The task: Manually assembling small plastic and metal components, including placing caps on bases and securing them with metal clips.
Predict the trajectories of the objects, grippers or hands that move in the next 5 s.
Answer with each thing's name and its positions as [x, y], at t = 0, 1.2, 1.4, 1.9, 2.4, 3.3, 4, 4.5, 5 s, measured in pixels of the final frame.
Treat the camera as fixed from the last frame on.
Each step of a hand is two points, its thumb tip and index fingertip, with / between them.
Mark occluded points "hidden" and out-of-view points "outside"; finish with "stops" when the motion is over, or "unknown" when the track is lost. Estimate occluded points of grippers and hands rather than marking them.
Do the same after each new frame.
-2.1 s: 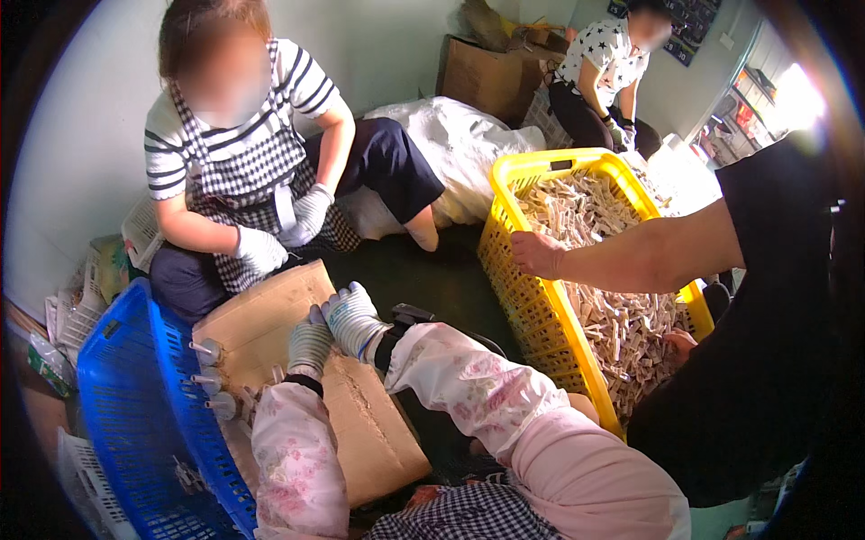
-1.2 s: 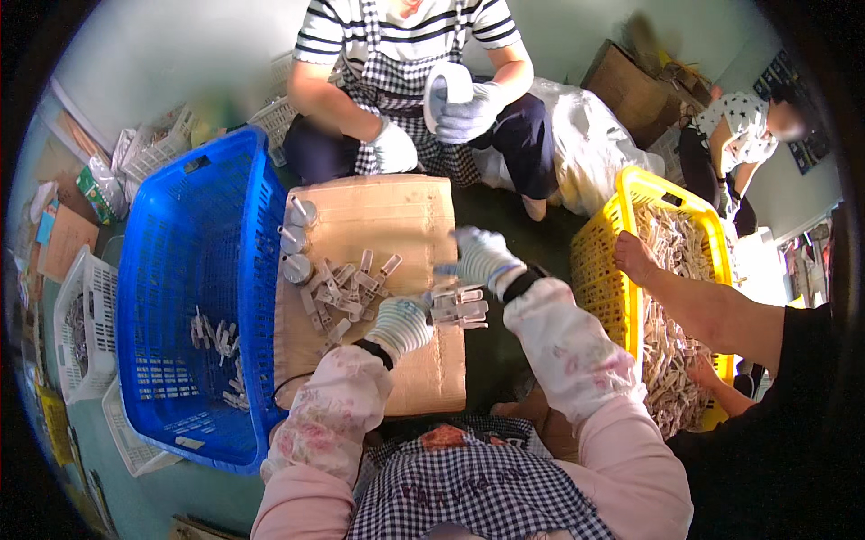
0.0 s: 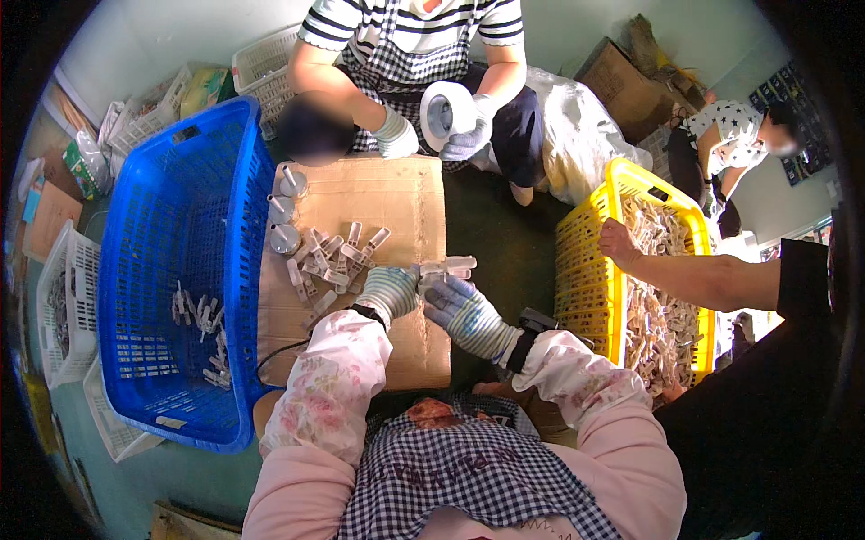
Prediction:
metal cup ringed with clips: [443, 274] [378, 241] [227, 218] hidden hidden hidden hidden hidden hidden
clear tape strip: hidden hidden hidden hidden hidden [421, 177] [427, 268] [433, 271] [429, 248]
left hand: [417, 284]/[406, 277] [324, 260]/[318, 242] [239, 255]/[239, 264] [213, 282]/[208, 281] [390, 180]/[415, 217] [429, 171]/[423, 196] [435, 361]/[434, 371] [442, 366]/[443, 376] [446, 370]/[445, 370]
right hand: [437, 322]/[432, 315] [471, 282]/[488, 247] [509, 285]/[527, 253] [520, 276]/[535, 248] [515, 282]/[524, 255] [515, 284]/[521, 260] [504, 297]/[510, 275] [491, 249]/[489, 229] [361, 256]/[358, 231]

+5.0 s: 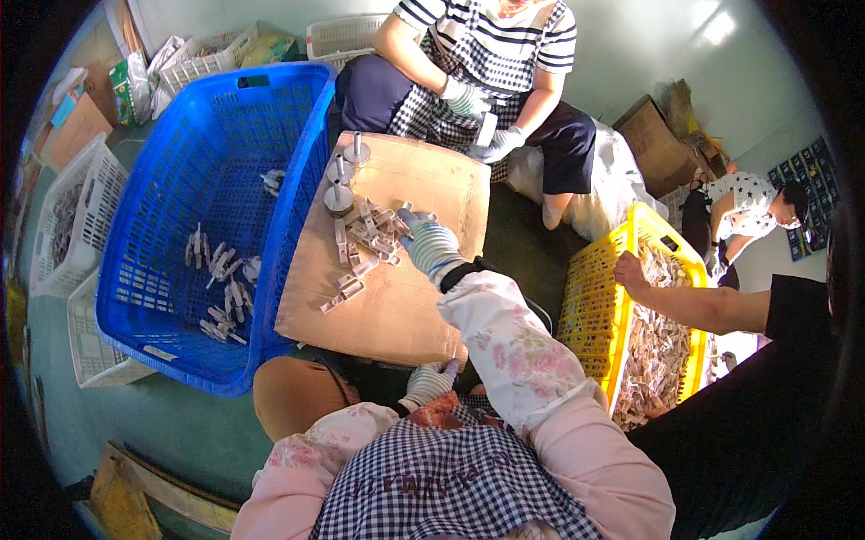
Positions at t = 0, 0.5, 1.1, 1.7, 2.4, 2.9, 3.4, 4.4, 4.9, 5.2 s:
clear tape strip: [464, 244] [465, 223] [462, 262] [464, 267] [466, 265] [471, 259] [469, 262] stops
small flat clip: [403, 224] [450, 271] [467, 319] [459, 338] [460, 338] [467, 344] stops
small flat clip: hidden hidden hidden hidden hidden hidden [415, 227] [467, 328] stops
right hand: [404, 235]/[405, 213] [446, 259]/[457, 253] [481, 319]/[479, 315] [474, 336]/[472, 334] [470, 332]/[475, 327] [455, 312]/[474, 277] [409, 268]/[409, 251] [482, 325]/[479, 321] stops

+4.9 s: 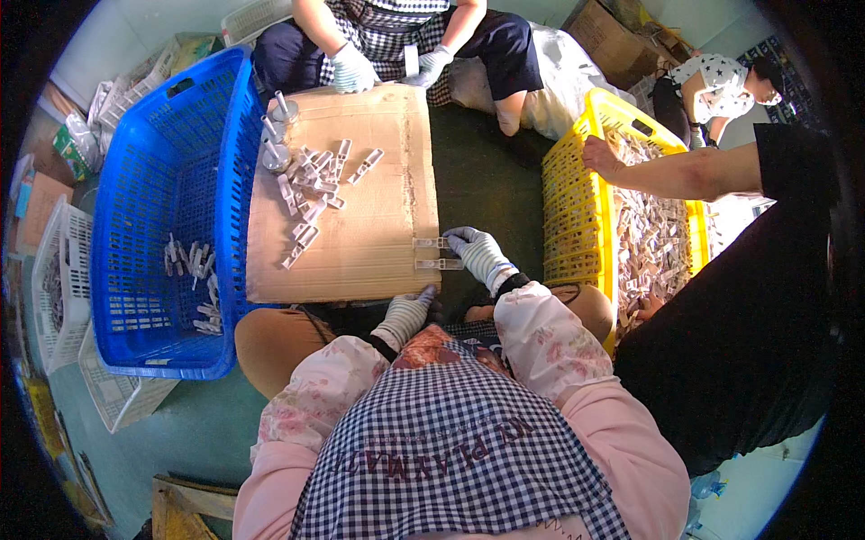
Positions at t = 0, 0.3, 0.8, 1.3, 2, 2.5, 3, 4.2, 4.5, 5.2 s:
small flat clip: hidden hidden hidden hidden [417, 175] [427, 223] [433, 224] stops
right hand: [449, 241]/[447, 238] [449, 241]/[446, 239] [426, 238]/[449, 203] [373, 174]/[367, 152] [425, 188]/[425, 188] [445, 223]/[444, 219] [450, 223]/[450, 219] [422, 225]/[440, 193] [368, 222]/[365, 191] [353, 238]/[346, 235]

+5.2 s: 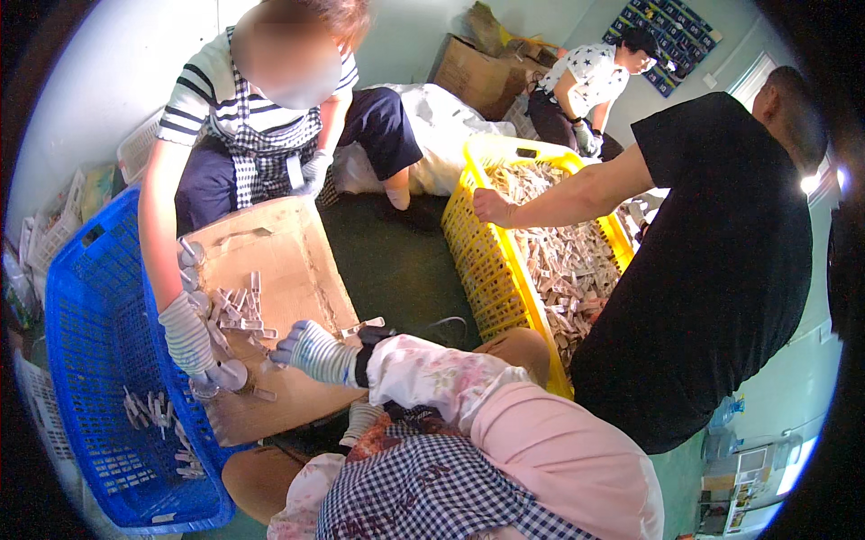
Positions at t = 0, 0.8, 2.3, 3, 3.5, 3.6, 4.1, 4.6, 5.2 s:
small flat clip: [274, 359] [357, 311] hidden [359, 311] stops
small flat clip: hidden hidden hidden [359, 226] [362, 287] [355, 294] stops
right hand: [294, 363]/[286, 361] [366, 304]/[367, 302] [282, 348]/[282, 343] [364, 238]/[356, 237] [376, 285]/[374, 279] [368, 288]/[367, 285] [361, 287]/[360, 284] [363, 287]/[363, 285] [322, 300]/[321, 270]

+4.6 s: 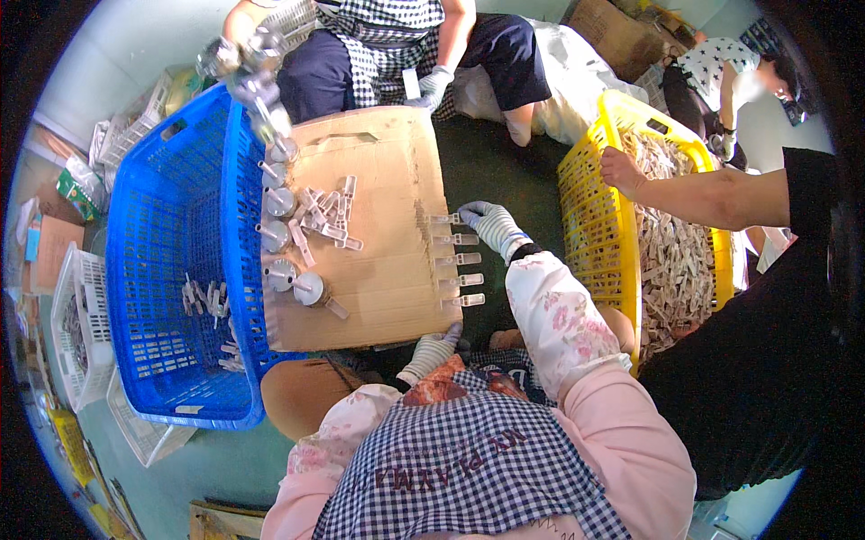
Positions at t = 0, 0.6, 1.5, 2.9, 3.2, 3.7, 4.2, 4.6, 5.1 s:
small flat clip: hidden hidden [356, 235] [439, 205] stops
right hand: [462, 214]/[462, 212] [415, 220]/[420, 188] [374, 244]/[371, 233] [455, 204]/[451, 197] [457, 200]/[453, 194] [456, 200]/[452, 194] [457, 198]/[453, 192] [453, 200]/[449, 194] [441, 194]/[450, 195]

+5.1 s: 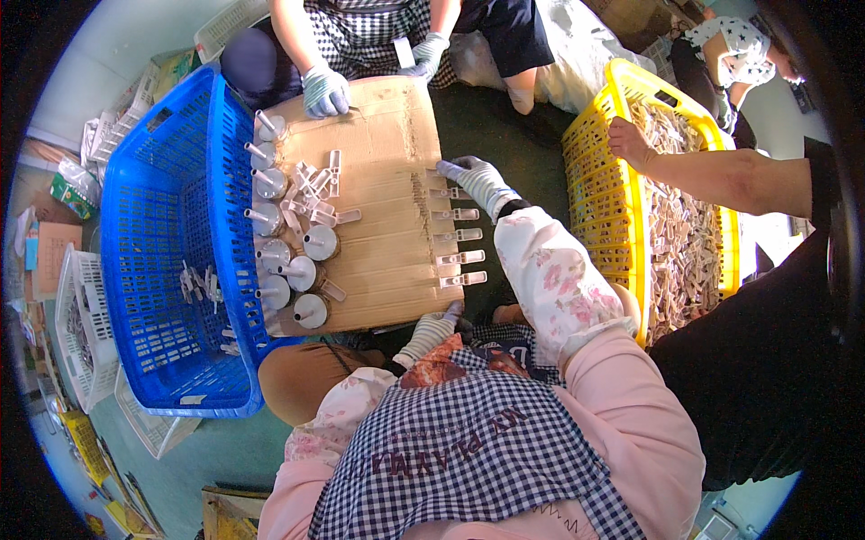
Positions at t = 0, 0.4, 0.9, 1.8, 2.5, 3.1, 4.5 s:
clear tape strip: [430, 190] [431, 190] [433, 190] [433, 184] [433, 178] [431, 188] [426, 159]
metal cup with stem: [311, 310] [311, 310] [311, 310] [339, 301] [452, 284] [450, 278] [444, 247]
left hand: [458, 299]/[456, 311] [461, 298]/[460, 310] [459, 294]/[458, 296] [461, 290]/[461, 292] [462, 292]/[459, 283] [462, 294]/[464, 291] [439, 227]/[411, 245]
right hand: [440, 166]/[450, 166] [427, 173]/[449, 166] [423, 172]/[443, 146] [350, 321]/[337, 290] [462, 303]/[450, 262] [456, 290]/[443, 253] [451, 267]/[450, 226]

